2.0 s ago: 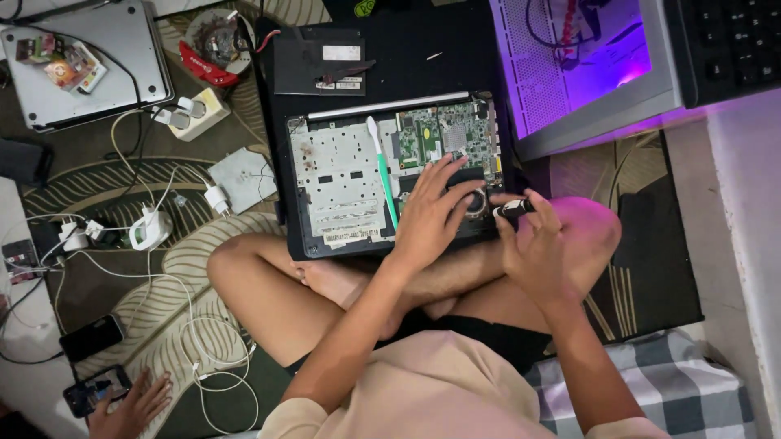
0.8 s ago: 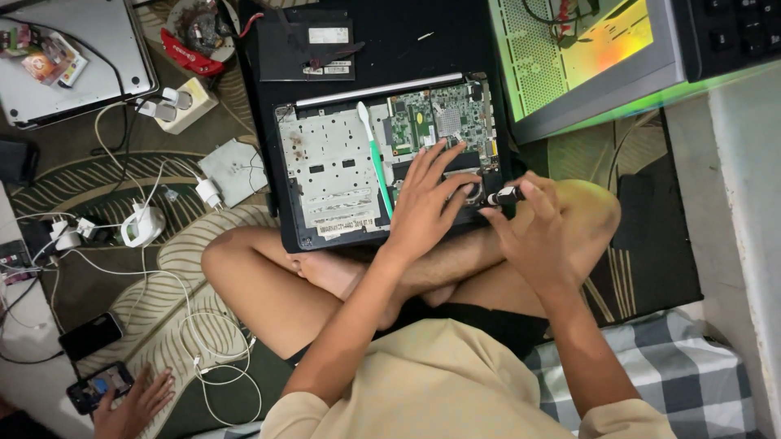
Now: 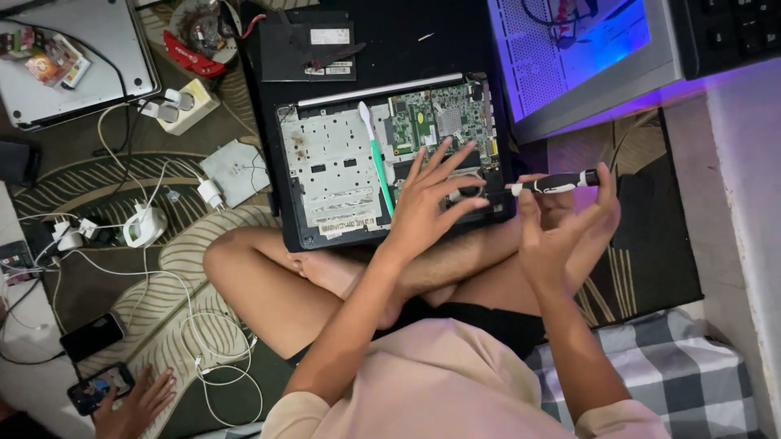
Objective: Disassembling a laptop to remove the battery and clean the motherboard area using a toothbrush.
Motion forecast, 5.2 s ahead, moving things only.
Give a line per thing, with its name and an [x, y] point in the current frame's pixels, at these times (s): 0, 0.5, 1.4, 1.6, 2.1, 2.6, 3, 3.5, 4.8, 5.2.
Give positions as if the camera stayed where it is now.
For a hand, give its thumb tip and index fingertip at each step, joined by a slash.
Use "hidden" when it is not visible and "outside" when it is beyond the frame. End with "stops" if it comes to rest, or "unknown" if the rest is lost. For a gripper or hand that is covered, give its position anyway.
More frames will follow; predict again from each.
black and white screwdriver: [549, 184] [577, 196] [584, 206] [581, 207] [582, 206] [595, 212] [516, 196] [504, 198] [478, 200] [476, 199]
left hand: [486, 197]/[488, 182] [474, 180]/[477, 182] [389, 57]/[387, 56] [400, 28]/[399, 25] [398, 27]/[405, 20] [437, 215]/[438, 195] [120, 380]/[158, 356] [136, 366]/[169, 342] [361, 168]/[365, 160] [359, 166]/[362, 160]
right hand: [526, 197]/[597, 168] [548, 203]/[623, 188] [560, 211]/[618, 197] [559, 211]/[618, 199] [558, 210]/[617, 198] [568, 215]/[630, 210] [493, 208]/[545, 187] [483, 208]/[529, 187] [460, 210]/[486, 188] [460, 211]/[490, 184]

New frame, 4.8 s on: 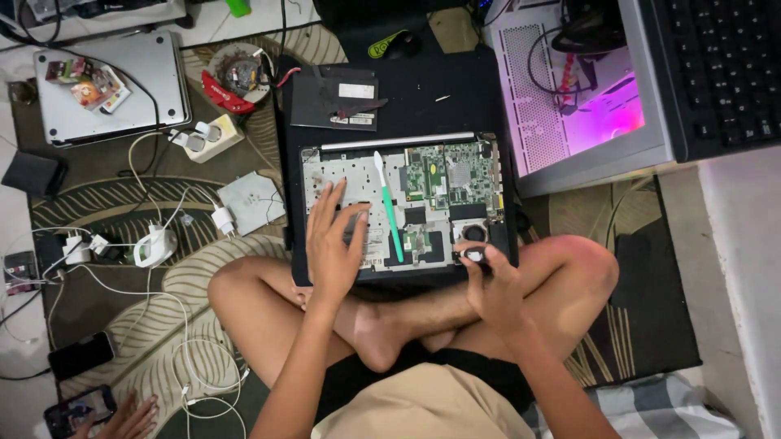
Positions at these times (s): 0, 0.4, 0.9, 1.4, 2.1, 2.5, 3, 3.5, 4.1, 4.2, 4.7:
black and white screwdriver: [473, 254] [472, 253] [474, 251] [472, 257] [479, 248] [483, 251] [527, 248] [565, 265] [575, 280] stops
left hand: [366, 215]/[370, 208] [365, 214]/[368, 208] [364, 213]/[368, 207] [365, 213]/[370, 206] [376, 232]/[377, 221] [440, 274]/[438, 258] [450, 269]/[454, 258] [450, 205]/[449, 200] [427, 95]/[429, 87] [447, 125]/[448, 125] [473, 251]/[480, 220]
right hand: [457, 261]/[482, 243] [456, 262]/[486, 240] [458, 260]/[486, 237] [458, 260]/[480, 237] [465, 255]/[491, 230] [467, 259]/[500, 235] [501, 256]/[574, 234] [538, 273]/[606, 258] [549, 286]/[607, 276] [547, 285]/[606, 276] [548, 286]/[606, 282]

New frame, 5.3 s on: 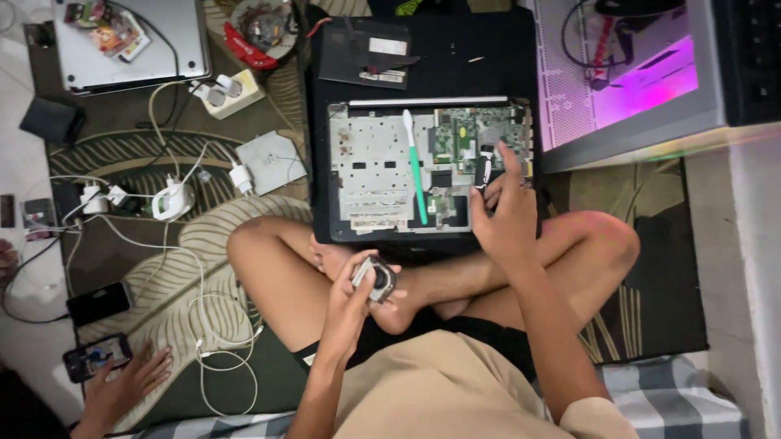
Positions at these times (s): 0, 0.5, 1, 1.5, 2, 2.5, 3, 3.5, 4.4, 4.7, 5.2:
black and white screwdriver: [484, 168] [444, 161] stops
green and white toothbrush: [415, 165] [415, 165] [441, 183] [459, 233] [441, 253] [459, 231] [461, 229] [433, 250] [432, 252] [458, 228] [456, 230]
laptop cooling fan: [375, 279] [361, 256] [375, 208] [404, 203] [409, 202] [416, 208] [406, 201] [408, 202] [401, 201] [401, 202] [397, 207]
left hand: [370, 272]/[374, 255] [332, 247]/[357, 227] [341, 201]/[375, 176] [375, 192]/[408, 166] [377, 193]/[413, 168] [387, 199]/[421, 171] [373, 196]/[408, 167] [374, 196]/[409, 167] [373, 193]/[405, 165] [372, 193]/[404, 166] [360, 195]/[400, 172]
right hand: [476, 192]/[503, 148] [405, 185]/[433, 186] [445, 206]/[448, 191] [471, 261]/[462, 236] [471, 266]/[466, 255] [462, 253]/[454, 229] [467, 251]/[458, 232] [454, 263]/[448, 243] [448, 263]/[438, 241] [455, 254]/[450, 231] [462, 250]/[454, 228]

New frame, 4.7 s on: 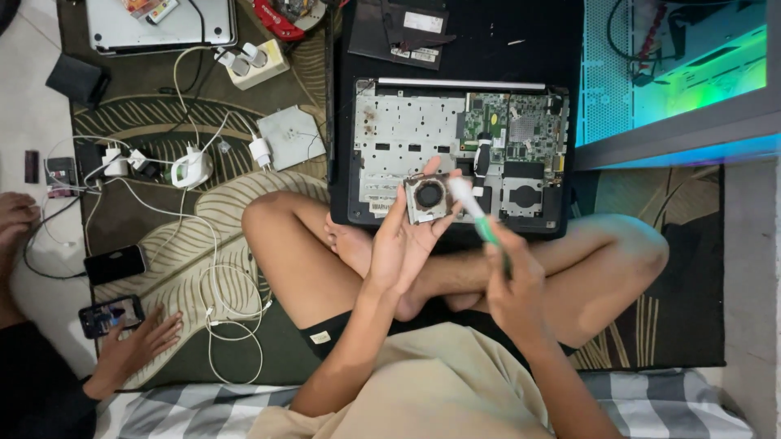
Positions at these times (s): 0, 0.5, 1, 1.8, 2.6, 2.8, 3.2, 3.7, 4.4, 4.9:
green and white toothbrush: [486, 229] [483, 230] [494, 214] [472, 238] [484, 240] [476, 243] [467, 245] [472, 239] [476, 232] [477, 224]
laptop cooling fan: [427, 196] [422, 200] [420, 204] [420, 192] [424, 215] [424, 215] [410, 200] [429, 205] stops
left hand: [398, 184]/[434, 157] [386, 184]/[429, 163] [390, 186]/[430, 169] [389, 183]/[421, 160] [417, 200]/[419, 174] [415, 203]/[419, 187] [404, 193]/[404, 181] [419, 197]/[421, 184] [402, 189]/[410, 175] [366, 199]/[412, 165]
right hand: [479, 256]/[475, 231] [486, 252]/[480, 228] [495, 240]/[488, 219] [478, 262]/[473, 241] [489, 260]/[480, 227] [484, 262]/[474, 232] [477, 265]/[467, 231] [479, 258]/[471, 223] [485, 259]/[474, 232] [483, 247]/[470, 221]

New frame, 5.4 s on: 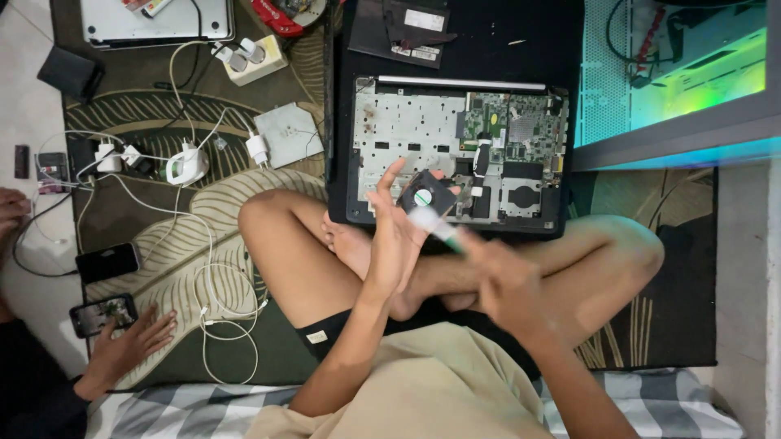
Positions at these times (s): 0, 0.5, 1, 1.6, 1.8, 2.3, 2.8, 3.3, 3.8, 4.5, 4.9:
black and white screwdriver: [482, 157] [482, 157] [482, 157] [482, 157] [482, 157] [482, 157] [482, 157] [482, 157] [482, 157] [482, 157] [475, 186]
green and white toothbrush: [456, 243] [471, 246] [471, 233] [493, 229] [470, 252] [466, 260] [451, 267] [599, 259] [598, 257] [595, 259] [591, 257]
laptop cooling fan: [425, 198] [421, 198] [427, 204] [429, 212] [426, 217] [426, 214] [435, 212] [397, 118] outside [394, 15] [394, 15]
left hand: [363, 193]/[402, 162] [365, 186]/[401, 164] [356, 203]/[393, 163] [435, 222]/[444, 202] [429, 231]/[441, 201] [437, 229]/[434, 207] [444, 224]/[441, 199] [395, 134]/[396, 102] [406, 22]/outside [463, 141]/[504, 135] [469, 200]/[475, 188]
right hand: [486, 256]/[471, 231] [492, 259]/[480, 242] [485, 264]/[468, 239] [503, 253]/[490, 225] [504, 282]/[485, 242] [495, 282]/[481, 244] [478, 285]/[462, 252] [583, 272]/[590, 266] [588, 263]/[595, 259] [586, 263]/[589, 257] [585, 267]/[589, 254]

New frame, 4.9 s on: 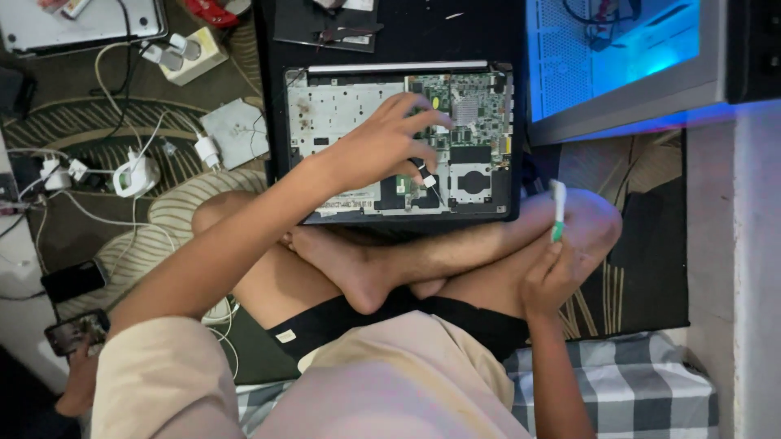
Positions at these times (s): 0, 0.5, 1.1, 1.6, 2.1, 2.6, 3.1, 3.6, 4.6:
black and white screwdriver: [421, 168] [294, 135] [309, 155] [304, 154] [291, 159] [239, 205] [257, 210] [264, 201] [264, 202]
green and white toothbrush: [558, 229] [483, 211] [496, 186] [500, 136] [458, 127] [347, 175] [355, 100] [540, 105] [455, 245]
left hand: [421, 182]/[426, 169] [308, 144]/[304, 129] [318, 157]/[320, 147] [315, 156]/[322, 146] [293, 157]/[316, 157] [245, 189]/[273, 202] [302, 195]/[258, 183] [321, 191]/[271, 176] [319, 191]/[270, 179]
right hand: [552, 240]/[555, 226] [490, 225]/[538, 203] [490, 199]/[522, 228] [512, 178]/[501, 154] [477, 167]/[465, 149] [379, 167]/[358, 156] [393, 109]/[367, 96] [547, 130]/[538, 110] [478, 268]/[468, 251]

